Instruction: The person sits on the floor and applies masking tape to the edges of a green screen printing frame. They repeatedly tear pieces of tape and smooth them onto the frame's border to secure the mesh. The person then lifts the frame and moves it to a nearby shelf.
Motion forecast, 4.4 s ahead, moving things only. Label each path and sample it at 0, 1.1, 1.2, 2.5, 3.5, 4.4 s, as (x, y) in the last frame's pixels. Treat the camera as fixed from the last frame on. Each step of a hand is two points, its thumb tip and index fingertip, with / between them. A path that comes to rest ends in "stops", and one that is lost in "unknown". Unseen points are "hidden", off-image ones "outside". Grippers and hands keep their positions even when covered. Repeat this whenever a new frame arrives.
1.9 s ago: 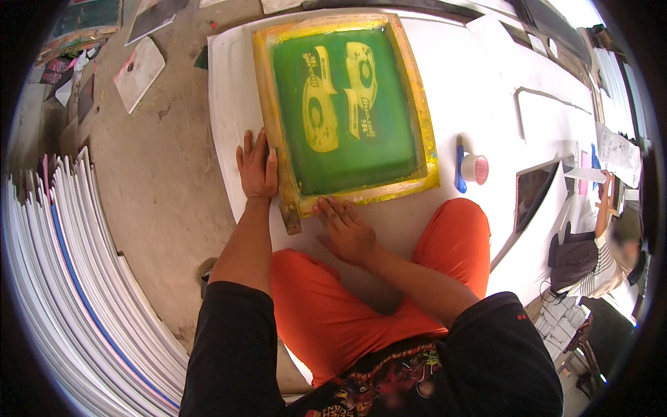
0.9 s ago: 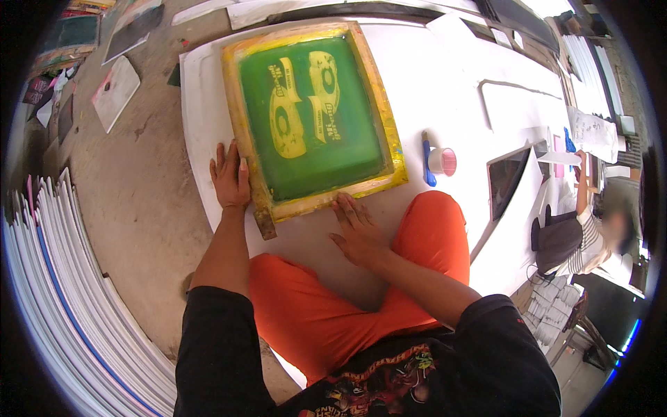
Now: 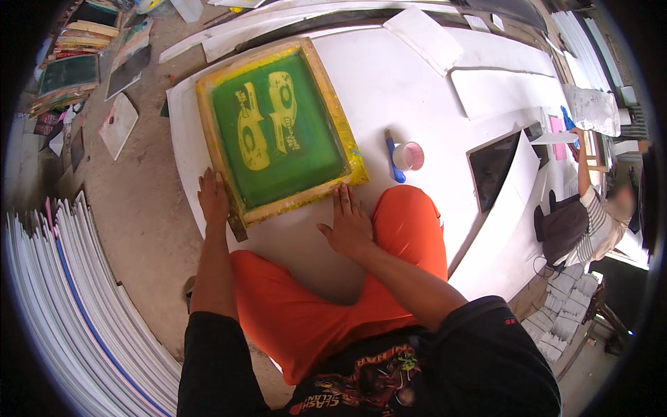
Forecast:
wooden screen printing frame with green mesh: (276, 128) (276, 128) (276, 128) (276, 128) (278, 127) (262, 120)
left hand: (222, 175)/(212, 167) (327, 191)/(342, 172) (326, 190)/(343, 172) (309, 207)/(308, 186) (241, 196)/(233, 209) (208, 184)/(207, 175)
right hand: (320, 219)/(341, 188) (343, 166)/(355, 155) (345, 165)/(356, 156) (346, 161)/(360, 151) (348, 148)/(362, 144) (362, 131)/(374, 112)

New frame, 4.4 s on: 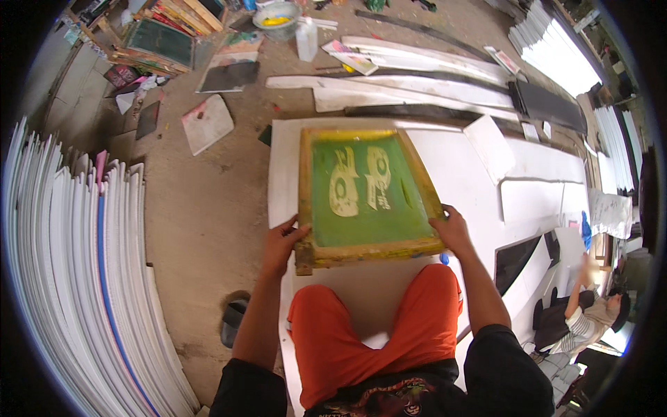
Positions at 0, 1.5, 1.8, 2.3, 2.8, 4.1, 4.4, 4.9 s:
wooden screen printing frame with green mesh: (365, 191) (369, 140) (359, 163) (365, 171) (361, 166) (364, 167) (367, 167) (363, 148)
left hand: (305, 227)/(298, 216) (280, 195)/(266, 169) (276, 204)/(265, 175) (302, 206)/(295, 185) (315, 190)/(303, 162) (318, 196)/(308, 173) (326, 195)/(312, 178) (302, 233)/(269, 197)
right hand: (432, 219)/(442, 205) (434, 190)/(438, 168) (432, 192)/(436, 165) (430, 184)/(430, 172) (420, 187)/(424, 162) (413, 183)/(409, 156) (416, 181)/(412, 155) (479, 204)/(472, 153)

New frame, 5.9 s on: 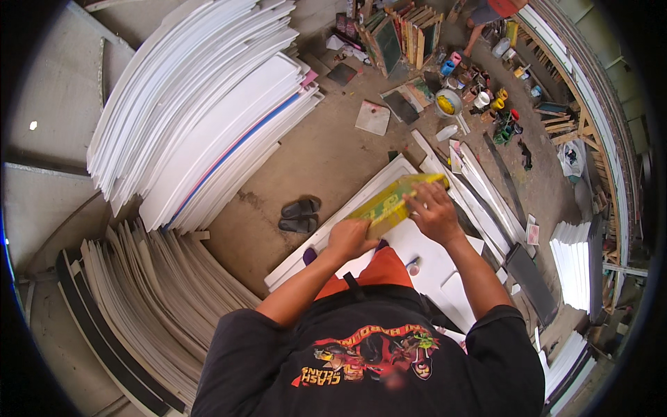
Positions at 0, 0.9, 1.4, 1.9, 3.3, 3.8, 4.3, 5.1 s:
wooden screen printing frame with green mesh: (392, 205) (298, 213) (320, 206) (337, 213) (282, 142) (294, 156) (295, 156) (289, 84)
left hand: (377, 241)/(368, 229) (305, 240)/(305, 238) (308, 238)/(293, 238) (313, 189)/(307, 186) (262, 145)/(266, 129) (271, 153)/(274, 135) (279, 161)/(276, 142) (280, 98)/(276, 84)
right hand: (413, 217)/(411, 199) (304, 228)/(310, 209) (325, 223)/(314, 204) (335, 227)/(326, 207) (279, 156)/(282, 136) (299, 177)/(317, 163) (305, 176)/(327, 169) (317, 95)/(340, 64)

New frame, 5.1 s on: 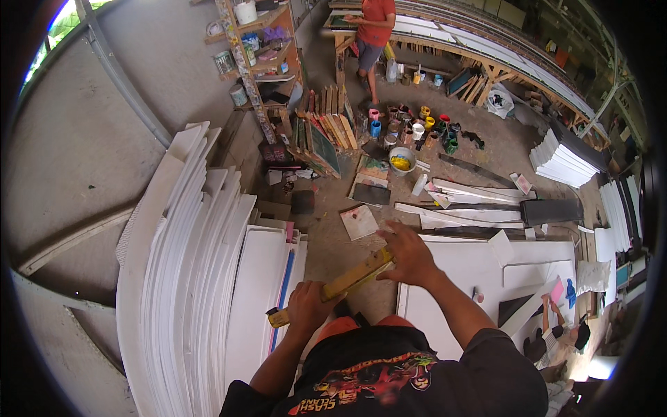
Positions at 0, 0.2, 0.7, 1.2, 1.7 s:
wooden screen printing frame with green mesh: (344, 283) (335, 271) (340, 219) (354, 173) (344, 153)
left hand: (342, 298)/(325, 288) (333, 286)/(317, 275) (337, 234)/(325, 221) (355, 183)/(350, 169) (352, 158)/(350, 167)
right hand: (380, 276)/(380, 235) (380, 266)/(376, 225) (374, 224)/(364, 198) (364, 188)/(362, 177) (353, 162)/(358, 156)

